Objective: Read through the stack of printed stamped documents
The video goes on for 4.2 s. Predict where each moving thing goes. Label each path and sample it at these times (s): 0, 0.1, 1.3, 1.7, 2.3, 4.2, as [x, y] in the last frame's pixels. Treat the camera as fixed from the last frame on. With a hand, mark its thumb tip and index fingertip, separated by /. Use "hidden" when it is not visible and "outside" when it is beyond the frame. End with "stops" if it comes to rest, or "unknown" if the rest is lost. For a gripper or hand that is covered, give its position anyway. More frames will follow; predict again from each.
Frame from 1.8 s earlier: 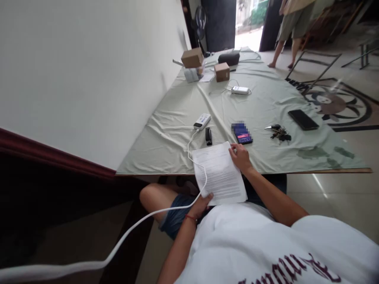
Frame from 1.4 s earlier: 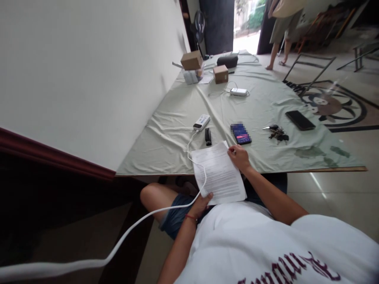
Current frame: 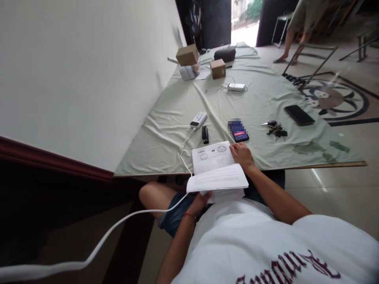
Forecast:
right hand: [231, 146]/[230, 148] [230, 147]/[230, 148] [234, 160]/[235, 157] [241, 180]/[238, 176] [232, 156]/[230, 159] [238, 173]/[234, 172]

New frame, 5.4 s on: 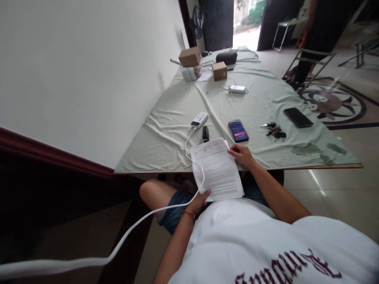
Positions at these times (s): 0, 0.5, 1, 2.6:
stack of printed stamped documents: [217, 170] [217, 170] [220, 170] [223, 157]
right hand: [227, 151]/[230, 152] [230, 151]/[228, 147] [232, 148]/[232, 145] [229, 138]/[230, 138]

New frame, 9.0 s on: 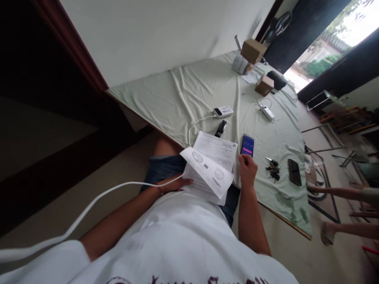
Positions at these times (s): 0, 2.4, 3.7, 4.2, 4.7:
right hand: [240, 157]/[238, 158] [234, 158]/[234, 158] [233, 159]/[232, 157] [229, 170]/[230, 168] [232, 168]/[227, 172]

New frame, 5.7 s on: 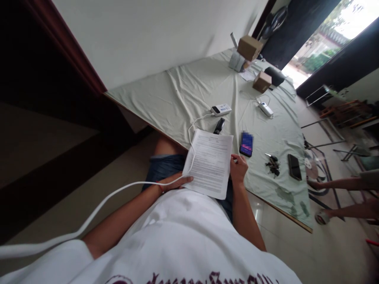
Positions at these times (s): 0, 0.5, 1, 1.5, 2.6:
right hand: [232, 157]/[231, 156] [230, 160]/[229, 158] [225, 169]/[225, 169] [228, 162]/[224, 164] [232, 156]/[231, 154]

